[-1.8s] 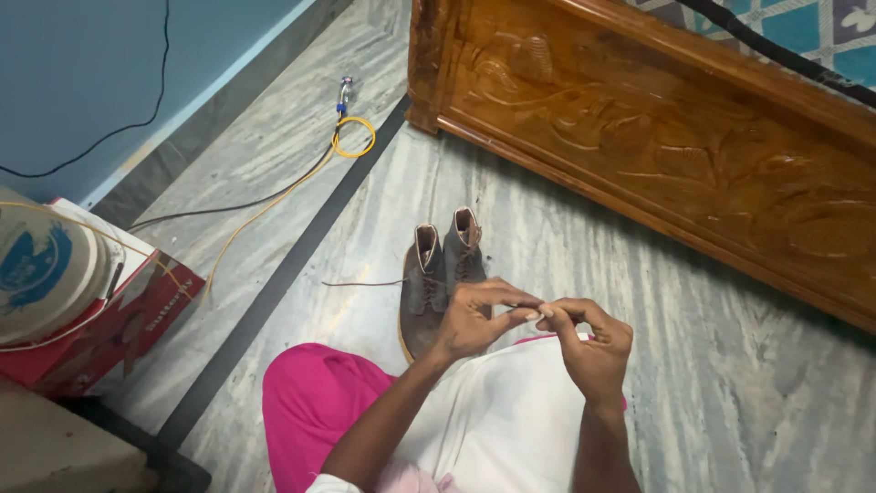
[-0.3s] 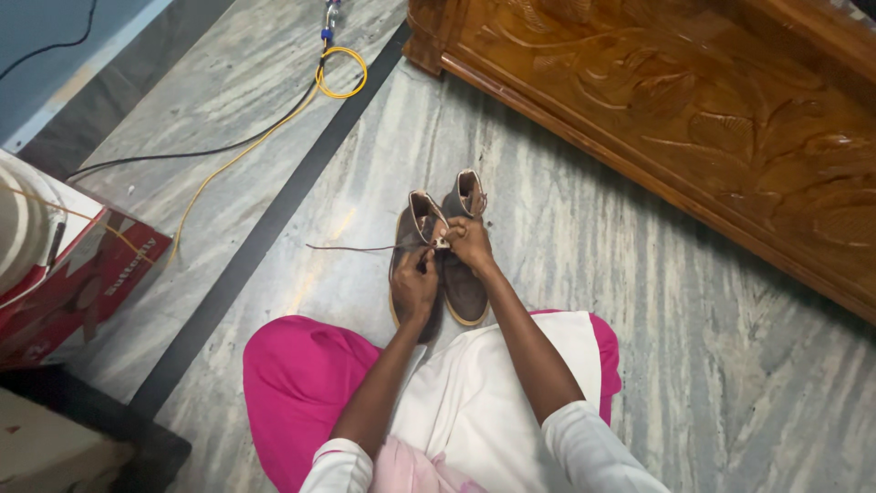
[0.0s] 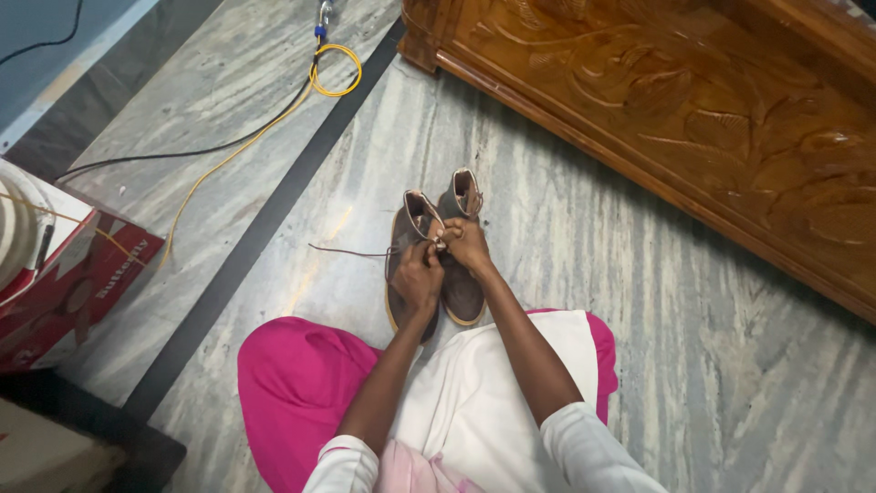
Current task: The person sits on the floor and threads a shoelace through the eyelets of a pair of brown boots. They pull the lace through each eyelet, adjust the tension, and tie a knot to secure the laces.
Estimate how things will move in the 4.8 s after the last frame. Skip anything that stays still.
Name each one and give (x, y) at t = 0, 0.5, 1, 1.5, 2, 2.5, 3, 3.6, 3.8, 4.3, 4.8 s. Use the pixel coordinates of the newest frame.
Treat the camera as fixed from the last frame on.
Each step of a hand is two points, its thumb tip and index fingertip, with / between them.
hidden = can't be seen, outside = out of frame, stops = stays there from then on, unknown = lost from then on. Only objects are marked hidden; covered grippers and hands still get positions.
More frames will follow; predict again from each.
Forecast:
brown leather boot: (415, 246) (424, 230) (418, 263) (421, 268) stops
brown shoelace: (393, 253) (385, 257) (426, 252) (428, 258) (423, 254) (422, 249) (422, 249) (426, 251) (428, 250) (433, 259) (425, 254)
left hand: (432, 247)/(431, 243) (430, 248)/(430, 237) (396, 235)/(396, 230) (393, 245)/(390, 235) (405, 239)/(400, 237) (414, 236)/(406, 236) (417, 238)/(417, 240) (414, 238)/(413, 233) (419, 243)/(426, 218) (422, 239)/(423, 230) (417, 234)/(423, 223)
right hand: (439, 232)/(439, 227) (465, 236)/(459, 229) (453, 239)/(449, 219) (484, 247)/(485, 226) (432, 239)/(431, 229) (437, 242)/(431, 231) (433, 238)/(430, 235) (439, 251)/(430, 237) (441, 241)/(426, 227) (437, 234)/(438, 225) (433, 234)/(437, 226)

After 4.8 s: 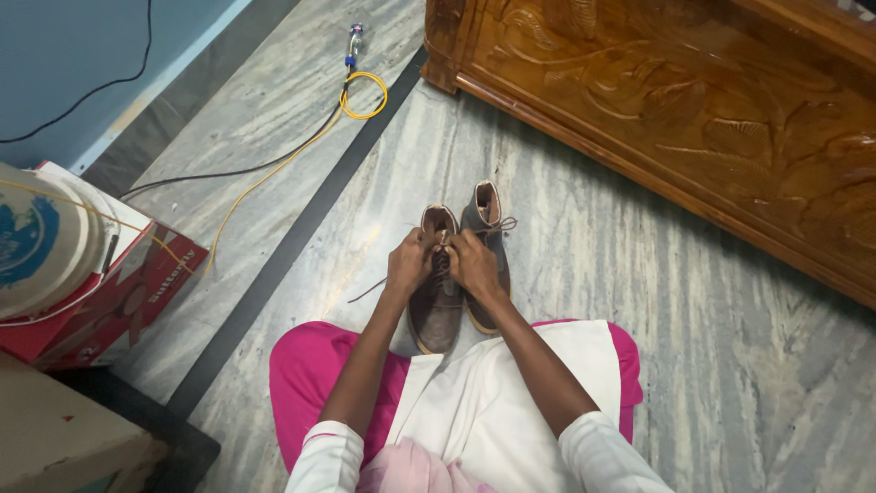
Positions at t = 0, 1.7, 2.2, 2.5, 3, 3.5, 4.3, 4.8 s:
left hand: (435, 249)/(440, 238) (441, 263)/(436, 264) stops
right hand: (450, 249)/(453, 241) (500, 288)/(490, 294) (490, 257)/(490, 250) (453, 252)/(455, 247) (459, 270)/(460, 262) (450, 268)/(445, 258) (451, 275)/(447, 260) (445, 277)/(451, 264)

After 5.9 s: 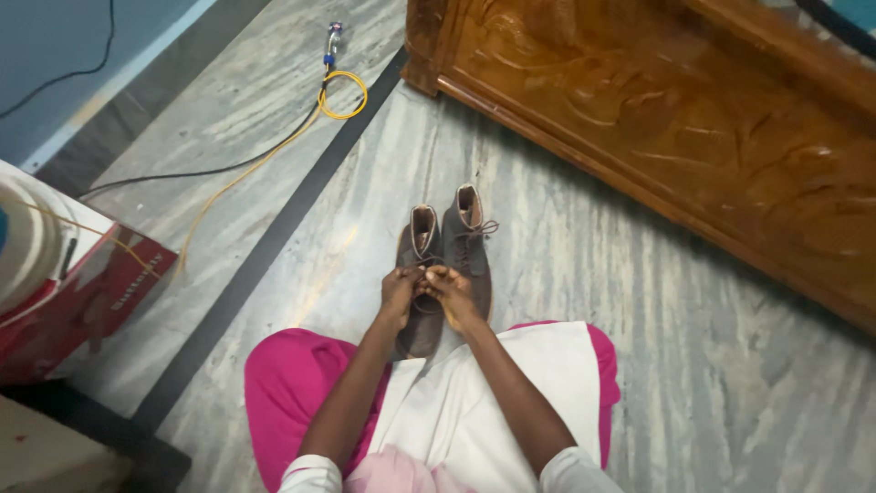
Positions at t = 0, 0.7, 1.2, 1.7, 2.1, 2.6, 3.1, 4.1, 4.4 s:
right hand: (431, 277)/(430, 272) (429, 265)/(431, 263) (436, 265)/(433, 267) (429, 288)/(426, 277) (492, 291)/(488, 286) (453, 271)/(442, 272) (425, 292)/(425, 276) (433, 278)/(436, 257) (455, 277)/(446, 271)

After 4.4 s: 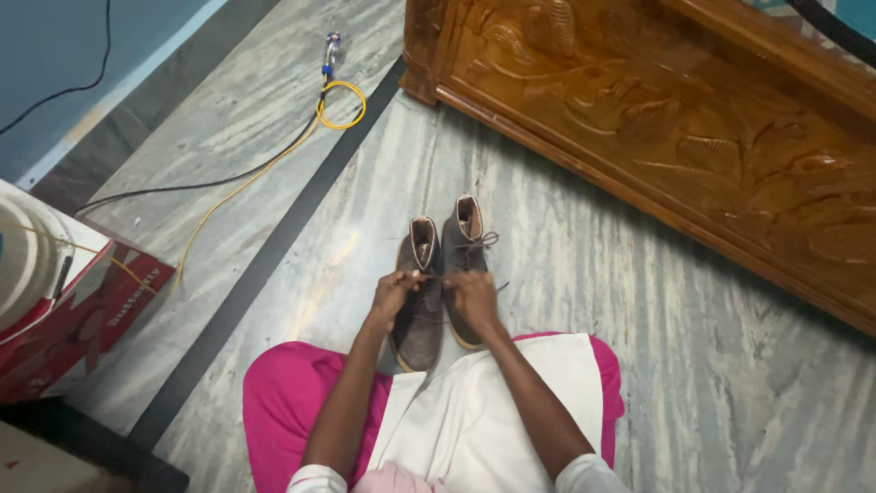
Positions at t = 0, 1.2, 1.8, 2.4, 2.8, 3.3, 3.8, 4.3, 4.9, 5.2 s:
brown shoelace: (430, 277) (420, 293) (431, 281) (432, 282) (428, 277) (427, 274) (426, 281) (435, 273) stops
left hand: (416, 271)/(421, 277) (409, 274)/(421, 261) (419, 272)/(412, 248) (403, 262)/(397, 282) (394, 251)/(388, 257) (391, 223)/(393, 219) (407, 265)/(403, 276) (398, 264)/(405, 263) (397, 257)/(404, 260) (410, 262)/(416, 258)
right hand: (457, 287)/(447, 280) (433, 267)/(430, 252) (446, 277)/(449, 269) (472, 252)/(466, 264) (466, 256)/(459, 268) (455, 252)/(454, 268) (462, 286)/(467, 268) (488, 270)/(475, 269) (457, 259)/(453, 245) (453, 261)/(459, 250)

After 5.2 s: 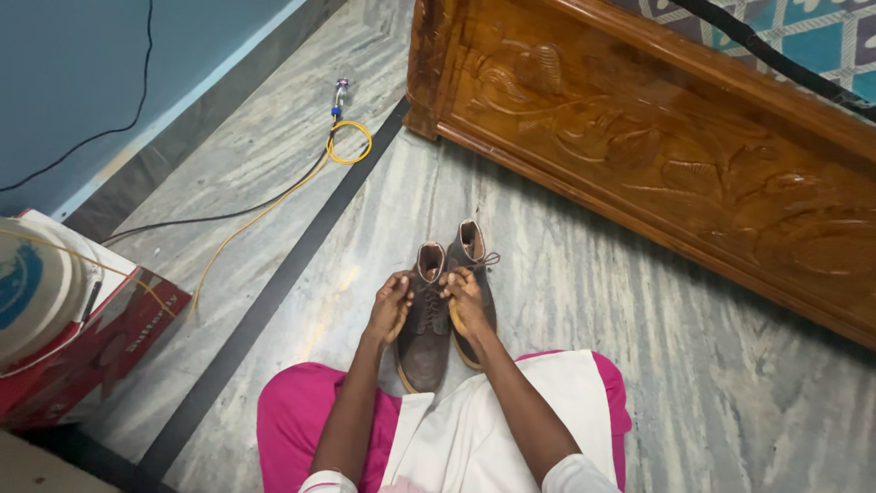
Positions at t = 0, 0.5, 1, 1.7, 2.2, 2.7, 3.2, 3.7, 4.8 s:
left hand: (406, 280)/(412, 276) (418, 289)/(418, 282) (429, 296)/(429, 280) (422, 298)/(409, 277) (423, 297)/(417, 288) (419, 291)/(414, 291) (424, 293)/(416, 291) (419, 288)/(410, 289) (380, 269)/(384, 273)
right hand: (448, 278)/(454, 269) (451, 277)/(450, 270) (437, 278)/(436, 271) (430, 287)/(426, 283) (432, 291)/(424, 287) (429, 295)/(423, 283) (433, 302)/(428, 297) (432, 309)/(418, 290) (448, 298)/(452, 297)

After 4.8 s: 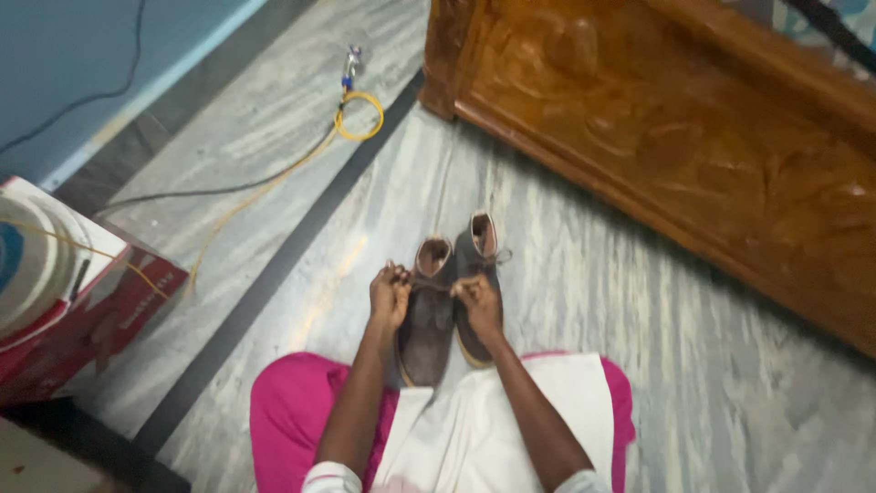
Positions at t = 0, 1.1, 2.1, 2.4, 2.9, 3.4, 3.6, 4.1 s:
brown shoelace: (430, 285) (430, 268) (411, 267) (411, 266) (406, 274) (430, 271) stops
left hand: (386, 246)/(390, 252) (392, 271)/(389, 263) (415, 278)/(415, 273) (416, 277)/(415, 273) (413, 275)/(415, 272) (426, 279)/(420, 271) (420, 274)/(418, 264) (406, 264)/(409, 259)
right hand: (455, 279)/(460, 278) (458, 265)/(462, 245) (418, 273)/(413, 259) (417, 273)/(413, 260) (412, 276)/(402, 252) (461, 247)/(459, 246) (454, 273)/(451, 261) (449, 285)/(452, 282)

